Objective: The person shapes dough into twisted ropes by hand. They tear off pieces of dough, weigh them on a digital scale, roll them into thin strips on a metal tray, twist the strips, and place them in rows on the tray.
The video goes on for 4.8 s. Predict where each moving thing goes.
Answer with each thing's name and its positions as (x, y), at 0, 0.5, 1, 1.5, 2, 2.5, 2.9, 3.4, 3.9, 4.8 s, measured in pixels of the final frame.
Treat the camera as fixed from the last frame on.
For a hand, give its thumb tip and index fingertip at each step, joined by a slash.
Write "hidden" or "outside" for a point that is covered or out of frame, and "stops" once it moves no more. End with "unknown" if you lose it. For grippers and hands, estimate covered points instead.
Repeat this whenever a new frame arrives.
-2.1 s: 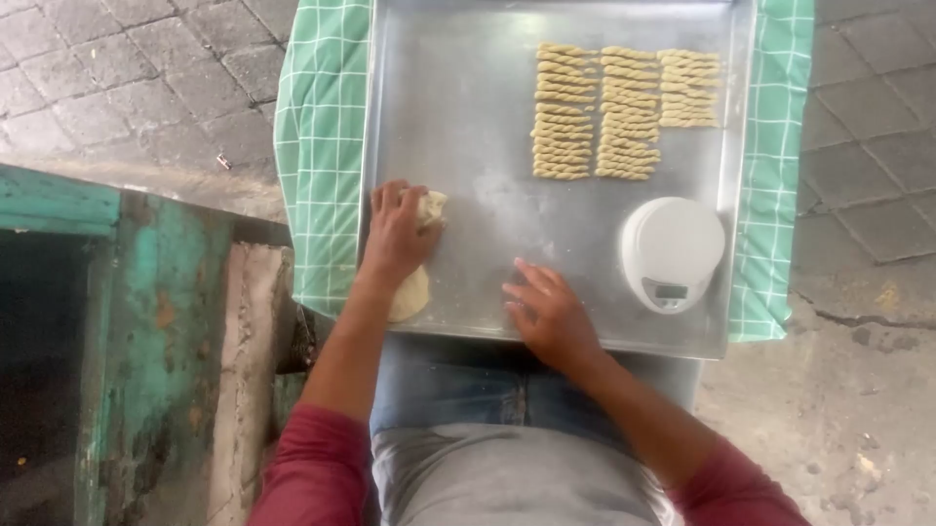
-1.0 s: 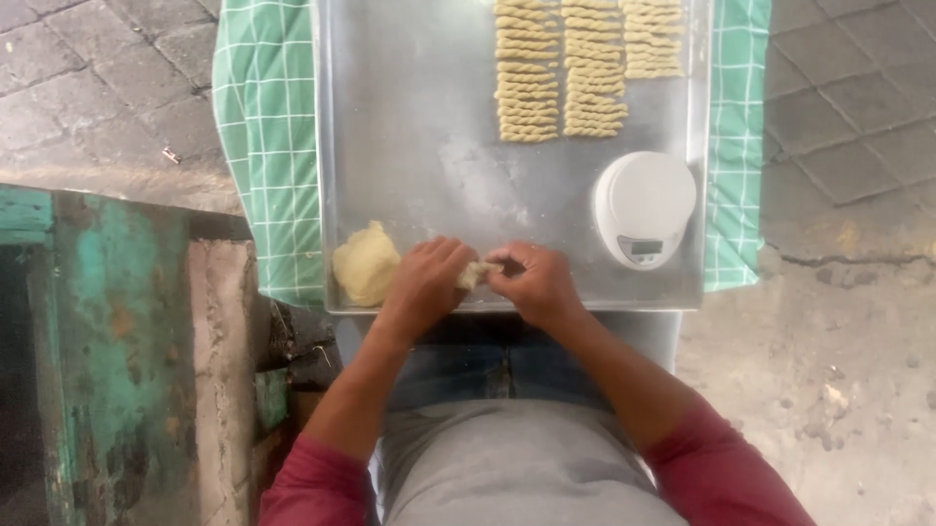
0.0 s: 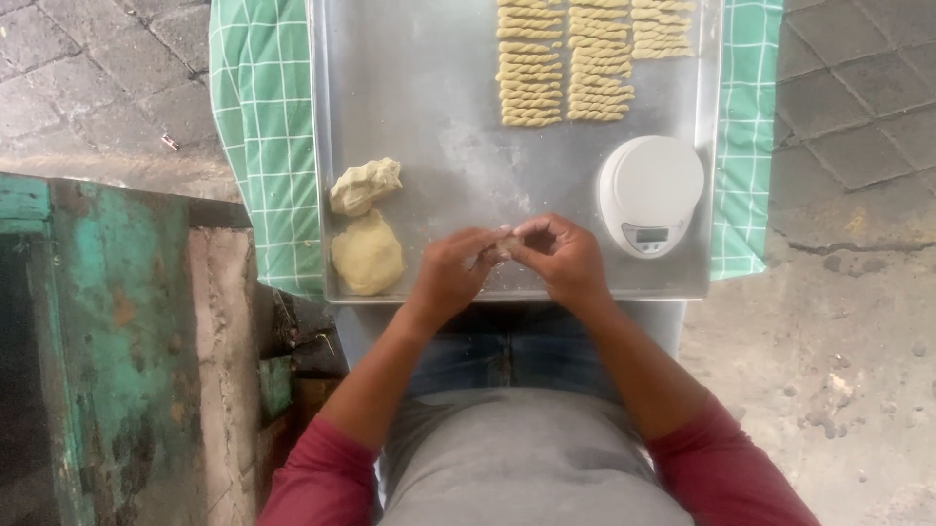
small piece of dough: (506, 245) (510, 245) (671, 176) (665, 177) (665, 177) (665, 177) (665, 177) (662, 180) (648, 177) (522, 213)
left hand: (511, 252)/(509, 235) (511, 249)/(511, 246) (378, 173)/(383, 167) (466, 222)/(466, 222) (456, 215)/(459, 213) (425, 197)/(429, 204) (370, 188)/(372, 186) (370, 184)/(376, 181) (448, 212)/(451, 198) (520, 215)/(523, 204)
right hand: (506, 250)/(517, 234) (511, 255)/(513, 241) (678, 172)/(672, 169) (517, 249)/(520, 239) (511, 252)/(513, 241) (513, 250)/(517, 239) (518, 249)/(520, 238) (658, 196)/(674, 178) (641, 165)/(644, 165) (528, 208)/(533, 194)

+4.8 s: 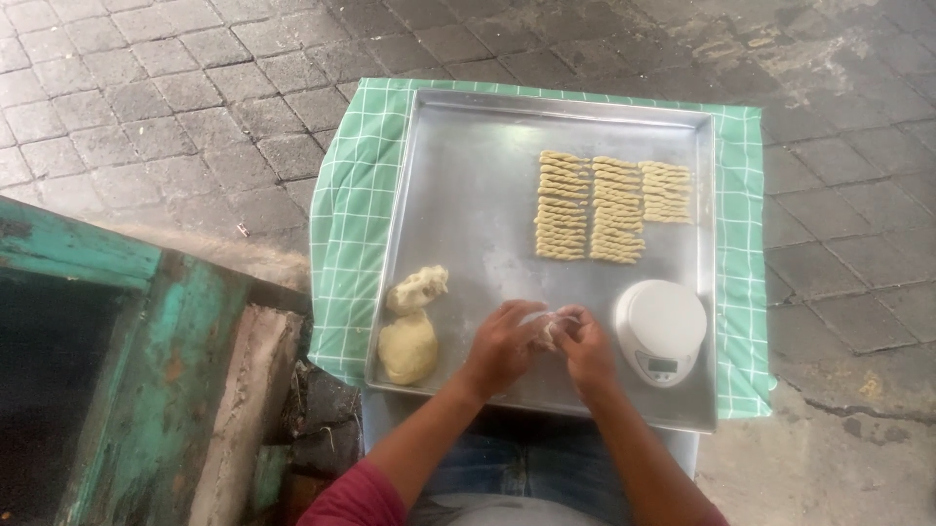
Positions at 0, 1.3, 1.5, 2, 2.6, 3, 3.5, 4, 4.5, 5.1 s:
small piece of dough: (550, 330) (535, 329) (532, 326) (535, 330) (535, 329) (539, 327) (543, 334) (535, 330) (528, 325) (540, 327)
left hand: (549, 332)/(552, 322) (538, 317)/(543, 322) (529, 325)/(538, 327) (539, 326)/(549, 330) (547, 326)/(552, 329) (539, 321)/(551, 327) (548, 334)/(553, 330) (542, 325)/(550, 329) stops
right hand: (554, 327)/(559, 316) (549, 319)/(541, 325) (541, 331)/(538, 302) (534, 331)/(532, 315) (548, 323)/(546, 292) (550, 325)/(557, 292) (547, 328)/(570, 290) (544, 328)/(547, 314) (527, 335)/(530, 312) (547, 326)/(558, 298)

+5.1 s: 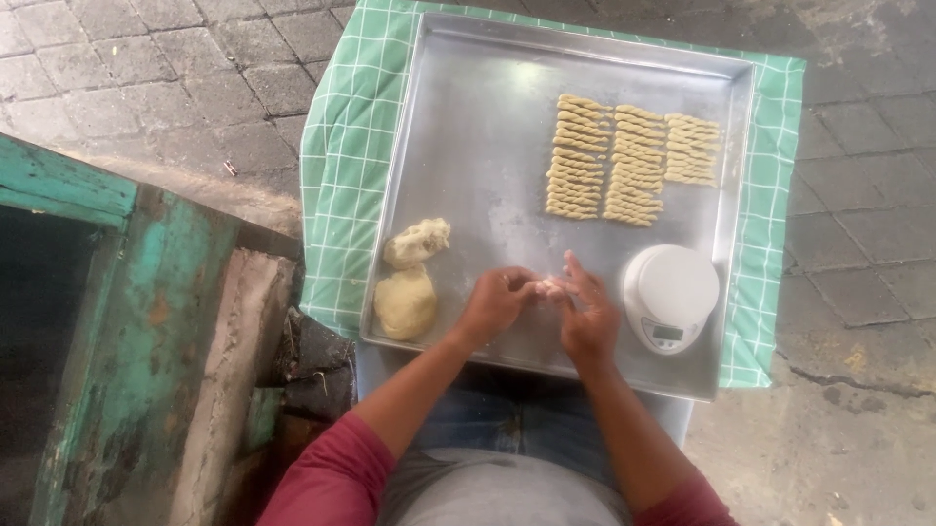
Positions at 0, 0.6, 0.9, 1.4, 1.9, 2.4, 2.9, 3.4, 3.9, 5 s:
left hand: (542, 282)/(543, 277) (542, 283)/(545, 280) (543, 287)/(546, 290) (536, 284)/(545, 291) (547, 286)/(546, 289) (542, 277)/(542, 279) (544, 288)/(551, 290) (536, 285)/(542, 286) (509, 267)/(519, 281) (418, 157)/(382, 122)
right hand: (552, 288)/(566, 258) (543, 293)/(565, 260) (549, 288)/(551, 278) (541, 296)/(545, 266) (546, 290)/(548, 285) (546, 290)/(544, 274) (547, 292)/(563, 259) (536, 294)/(532, 264) (544, 284)/(540, 277) (468, 206)/(471, 165)

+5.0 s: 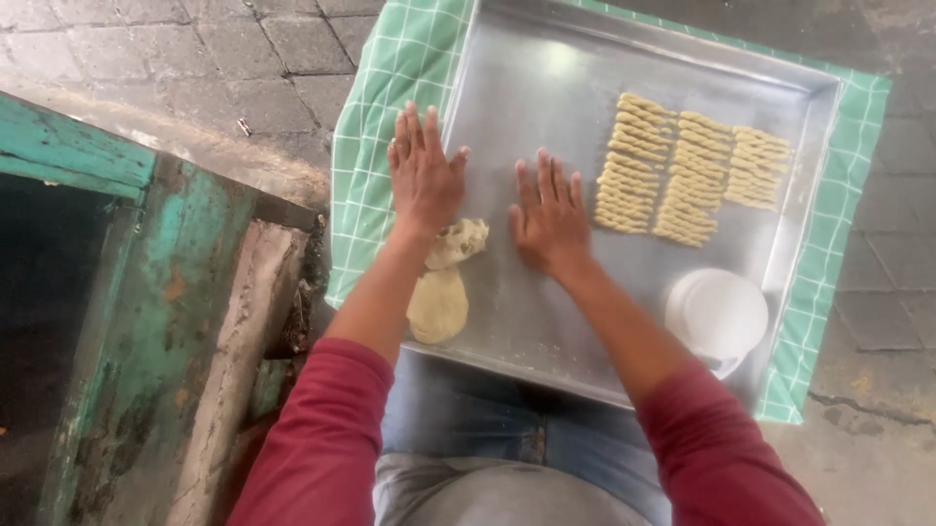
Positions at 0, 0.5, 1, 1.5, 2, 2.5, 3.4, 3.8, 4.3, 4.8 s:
left hand: (466, 153)/(430, 111) (446, 138)/(431, 110) (445, 140)/(442, 114) (443, 139)/(443, 114) (442, 135)/(442, 112) stops
right hand: (513, 210)/(521, 165) (506, 196)/(526, 152) (496, 165)/(517, 117) (515, 253)/(531, 208) (492, 185)/(512, 136) (492, 176)/(505, 127) (496, 130)/(523, 92) (481, 144)/(509, 98) (495, 171)/(526, 123) (480, 110)/(509, 63)

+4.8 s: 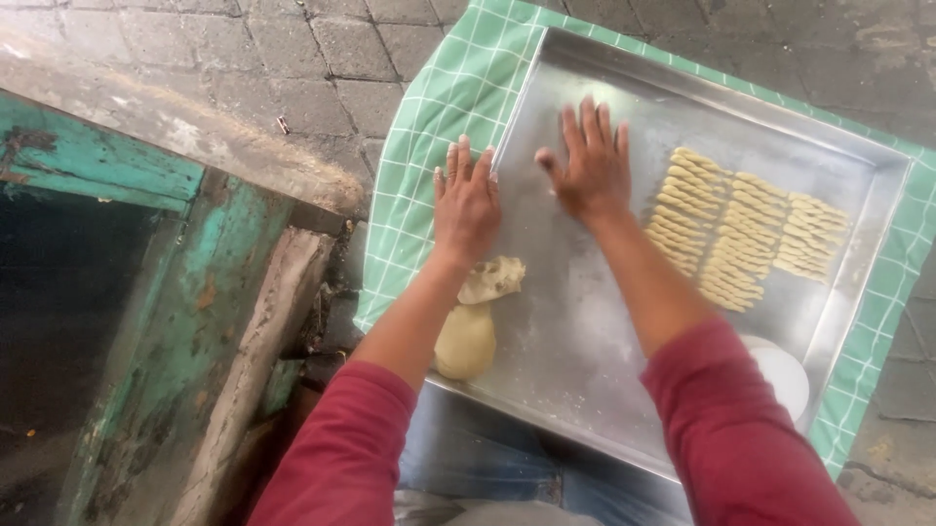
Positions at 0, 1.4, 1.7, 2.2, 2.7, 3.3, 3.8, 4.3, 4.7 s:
small piece of dough: hidden hidden (560, 181) (562, 196) hidden hidden hidden (550, 244) (576, 275)
left hand: (491, 173)/(492, 151) (490, 177)/(489, 149) (492, 176)/(488, 149) (491, 174)/(490, 151) (491, 174)/(491, 151) (491, 178)/(491, 151) (492, 177)/(490, 151) (491, 177)/(489, 148) (530, 215)/(548, 176)
right hand: (534, 156)/(566, 108) (528, 198)/(563, 135) (530, 155)/(561, 89) (525, 144)/(556, 95) (532, 220)/(565, 173) (517, 204)/(548, 149) (530, 251)/(559, 201) (524, 245)/(551, 191) (593, 278)/(602, 239)

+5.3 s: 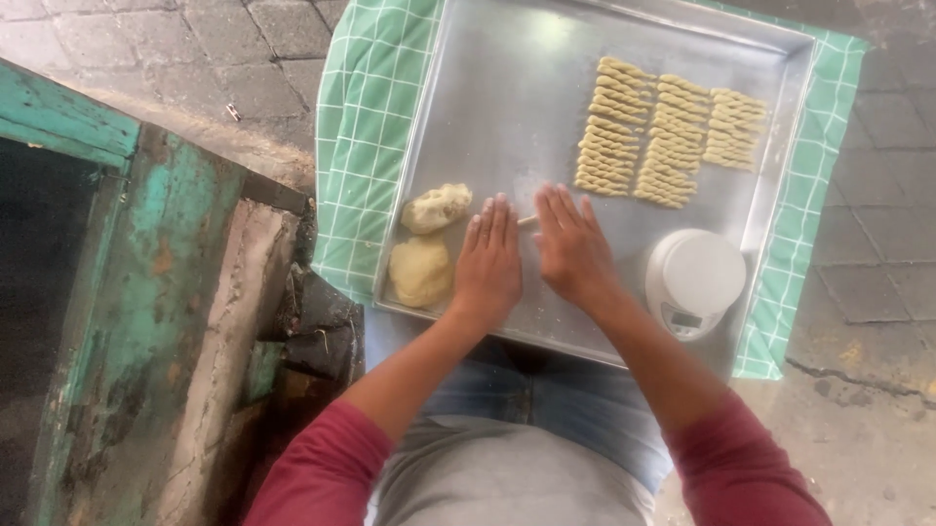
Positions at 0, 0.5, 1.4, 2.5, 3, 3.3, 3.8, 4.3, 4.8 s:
small piece of dough: (528, 221) (531, 258) (524, 229) (534, 243) (538, 248) (538, 240) (537, 251) stops
left hand: (510, 260)/(511, 213) (529, 275)/(522, 231) (514, 274)/(512, 230) (519, 284)/(509, 242) (517, 294)/(505, 251) (516, 282)/(503, 238) (482, 259)/(487, 244) (512, 275)/(507, 276) (520, 267)/(524, 290)
right hand: (537, 236)/(537, 196) (533, 258)/(532, 217) (522, 258)/(531, 218) (541, 278)/(556, 239) (548, 291)/(567, 252) (553, 271)/(570, 232) (588, 257)/(589, 234) (548, 276)/(551, 272) (536, 270)/(535, 272)

